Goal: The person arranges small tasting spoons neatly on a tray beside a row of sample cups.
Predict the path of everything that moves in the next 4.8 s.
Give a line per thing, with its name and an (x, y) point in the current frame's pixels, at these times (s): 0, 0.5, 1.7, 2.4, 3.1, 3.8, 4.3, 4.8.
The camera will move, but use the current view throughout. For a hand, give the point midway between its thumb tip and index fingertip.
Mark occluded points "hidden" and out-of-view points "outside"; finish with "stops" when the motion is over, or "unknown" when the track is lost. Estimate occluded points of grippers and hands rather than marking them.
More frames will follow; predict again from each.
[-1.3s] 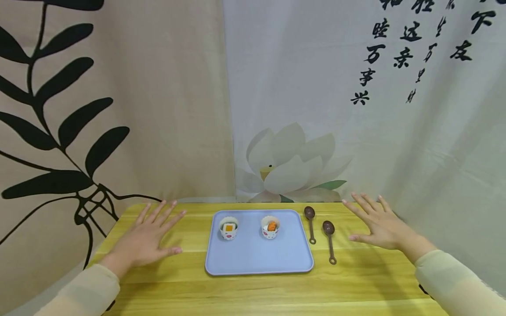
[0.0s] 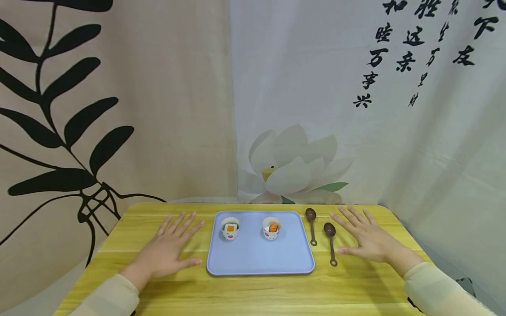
left hand: (198, 239) (203, 243) (216, 245) (214, 250) unknown
right hand: (330, 232) (321, 236) (300, 245) unknown

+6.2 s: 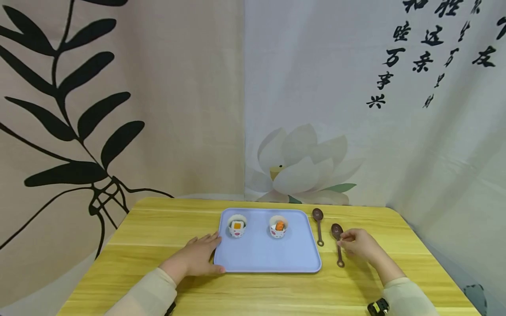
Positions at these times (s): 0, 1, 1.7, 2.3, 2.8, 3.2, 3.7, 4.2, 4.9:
brown tasting spoon: (338, 242) (338, 243) (339, 244) (340, 238) (337, 233) (332, 228) (321, 224) (307, 221) (290, 218)
right hand: (334, 240) (332, 246) (333, 246) (335, 242) (333, 236) (327, 232) (316, 227) (303, 223) (285, 222)

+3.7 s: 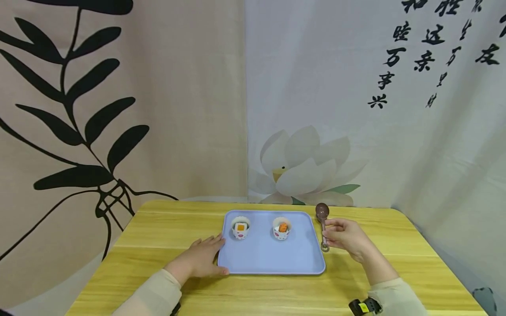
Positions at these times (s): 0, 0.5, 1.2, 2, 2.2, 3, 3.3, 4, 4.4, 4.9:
brown tasting spoon: (323, 225) (309, 222) (292, 219) (272, 228) (268, 229) (263, 235) (261, 237) stops
right hand: (319, 228) (305, 225) (288, 223) (267, 232) (263, 233) (258, 240) (257, 242) stops

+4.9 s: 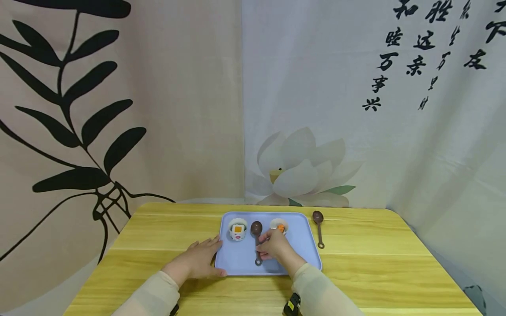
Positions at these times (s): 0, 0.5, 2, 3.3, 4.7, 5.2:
right hand: (253, 246) (254, 246) (259, 240) (288, 222) (313, 215) (316, 222)

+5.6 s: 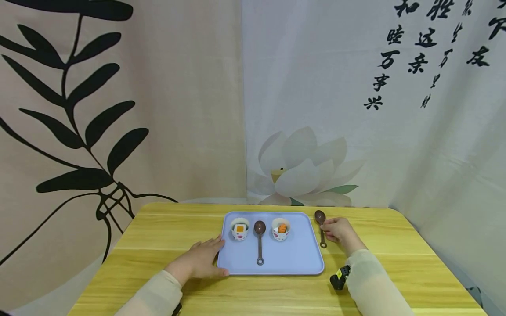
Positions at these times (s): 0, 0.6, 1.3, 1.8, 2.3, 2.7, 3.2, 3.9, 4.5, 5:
brown tasting spoon: (322, 227) (321, 227) (321, 228) (323, 228) (325, 226) (324, 226) (319, 228) (309, 234) (303, 236) (301, 238)
right hand: (317, 225) (316, 229) (317, 230) (318, 230) (320, 229) (319, 228) (314, 232) (304, 236) (299, 239) (297, 240)

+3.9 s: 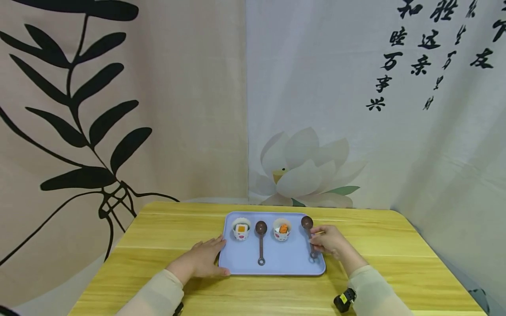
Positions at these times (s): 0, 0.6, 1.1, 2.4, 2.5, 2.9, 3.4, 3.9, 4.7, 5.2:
right hand: (305, 237) (300, 239) (298, 241) (299, 243) (300, 243) (300, 241) (303, 238) (308, 237) (323, 239) (327, 238)

